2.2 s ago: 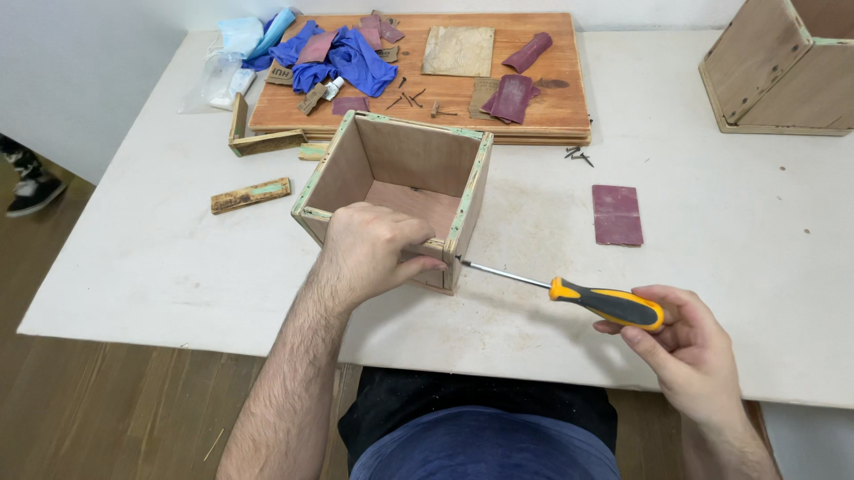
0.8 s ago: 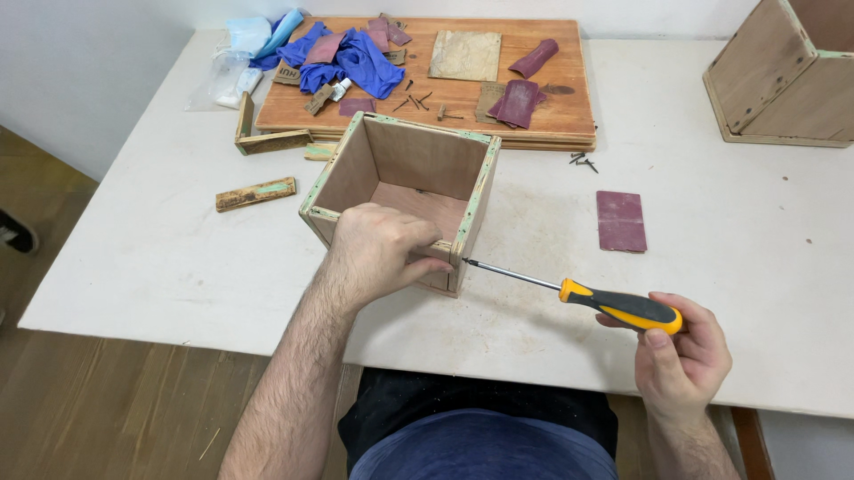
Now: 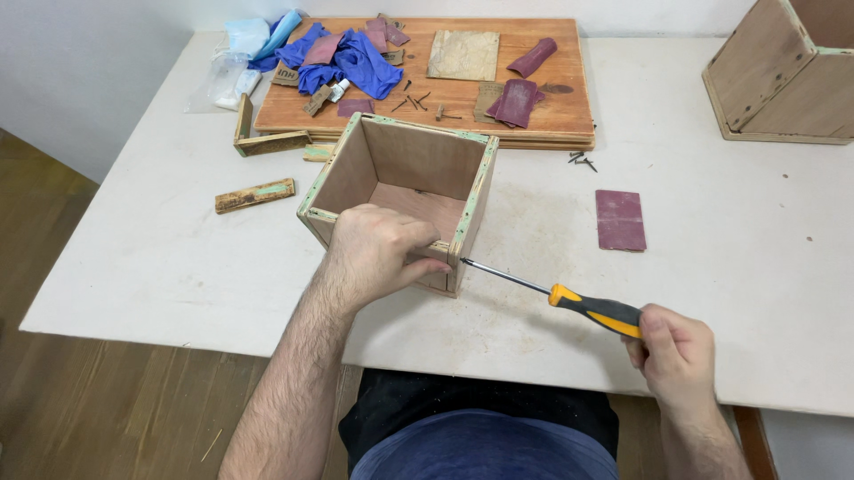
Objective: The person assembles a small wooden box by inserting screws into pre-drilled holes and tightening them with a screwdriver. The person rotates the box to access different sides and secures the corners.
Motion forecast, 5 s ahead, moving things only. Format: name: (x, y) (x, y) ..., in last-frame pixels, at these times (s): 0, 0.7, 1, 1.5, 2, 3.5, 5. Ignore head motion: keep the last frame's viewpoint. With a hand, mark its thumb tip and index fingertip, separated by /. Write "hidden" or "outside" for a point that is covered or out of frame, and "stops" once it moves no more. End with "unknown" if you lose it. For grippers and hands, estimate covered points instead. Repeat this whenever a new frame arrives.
orange and black screwdriver: (566, 297) (564, 293) (569, 284) (562, 284) (563, 287) (551, 309) (571, 266)
small open wooden box with green-flecked edges: (400, 203) (400, 202) (401, 203) (401, 203) (400, 203) (399, 203) (391, 183)
left hand: (448, 265)/(410, 252) (446, 266)/(416, 249) (447, 266)/(418, 251) (445, 267)/(413, 252) (445, 265)/(413, 252) (445, 268)/(412, 252) (432, 236)/(419, 213)
right hand: (649, 309)/(647, 358) (648, 302)/(616, 332) (636, 324)/(647, 289) (615, 328)/(628, 274) (640, 298)/(618, 320) (600, 314)/(609, 360) (589, 165)/(587, 161)

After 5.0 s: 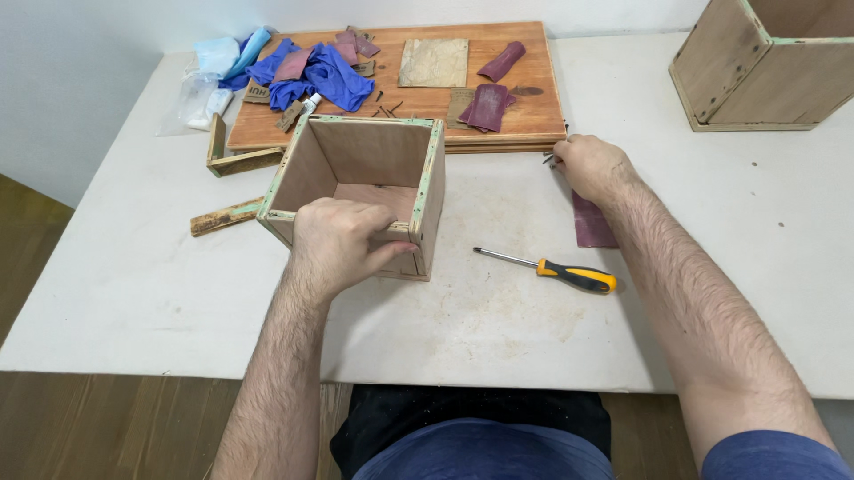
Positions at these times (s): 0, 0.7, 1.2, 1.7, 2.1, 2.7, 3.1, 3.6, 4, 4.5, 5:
small dark screw: (567, 129) (434, 248) (428, 253) stops
right hand: (561, 166)/(560, 161) (441, 253)/(436, 241) (434, 259)/(432, 250) (428, 258)/(428, 249) (430, 263)/(428, 249) (428, 258)/(430, 252) (430, 256)/(428, 252) (435, 259)/(432, 252) (434, 253)/(435, 255) (565, 296)/(570, 263) (564, 293)/(561, 269)

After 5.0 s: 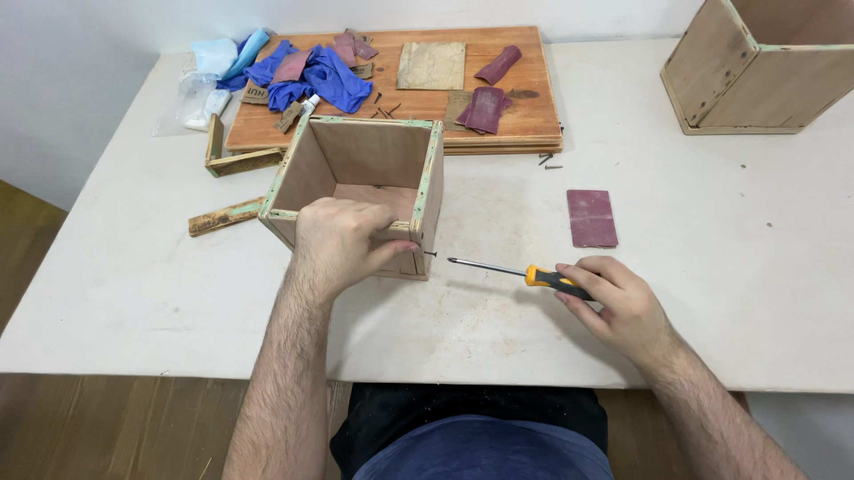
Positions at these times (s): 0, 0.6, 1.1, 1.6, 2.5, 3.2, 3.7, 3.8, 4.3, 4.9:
orange and black screwdriver: (535, 276) (524, 272) (520, 275) (520, 266) (518, 268) (517, 272) (517, 270) (514, 271) (513, 275) (515, 266)
right hand: (562, 292)/(560, 268) (549, 288)/(547, 262) (550, 281)/(546, 255) (568, 295)/(573, 263) (580, 257)/(573, 295) (576, 274)/(574, 303) (570, 269)/(574, 300) (576, 268)/(567, 300) (571, 267)/(564, 300) (574, 258)/(562, 284)

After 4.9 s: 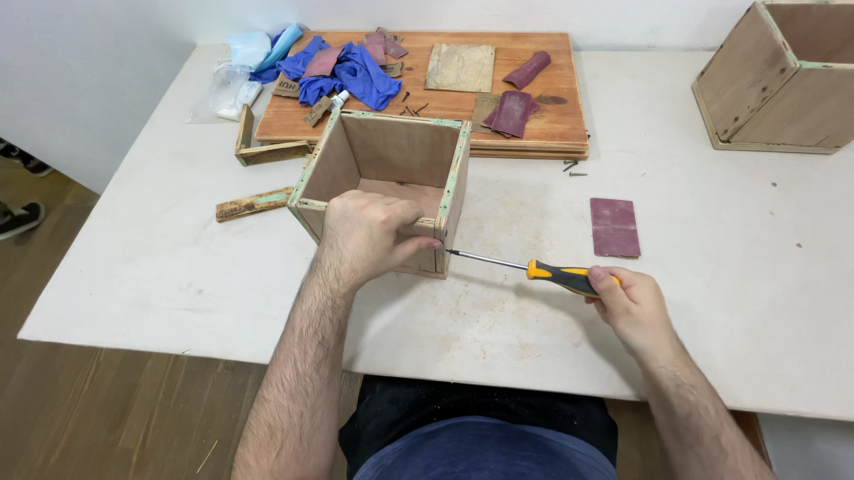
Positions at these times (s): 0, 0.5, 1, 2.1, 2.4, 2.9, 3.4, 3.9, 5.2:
right hand: (598, 265)/(584, 291) (598, 271)/(590, 271) (590, 292)/(594, 266) (590, 293)/(594, 262) (598, 274)/(585, 312) (595, 274)/(587, 310) (589, 288)/(585, 288) (584, 295)/(591, 263) (557, 292)/(574, 269)

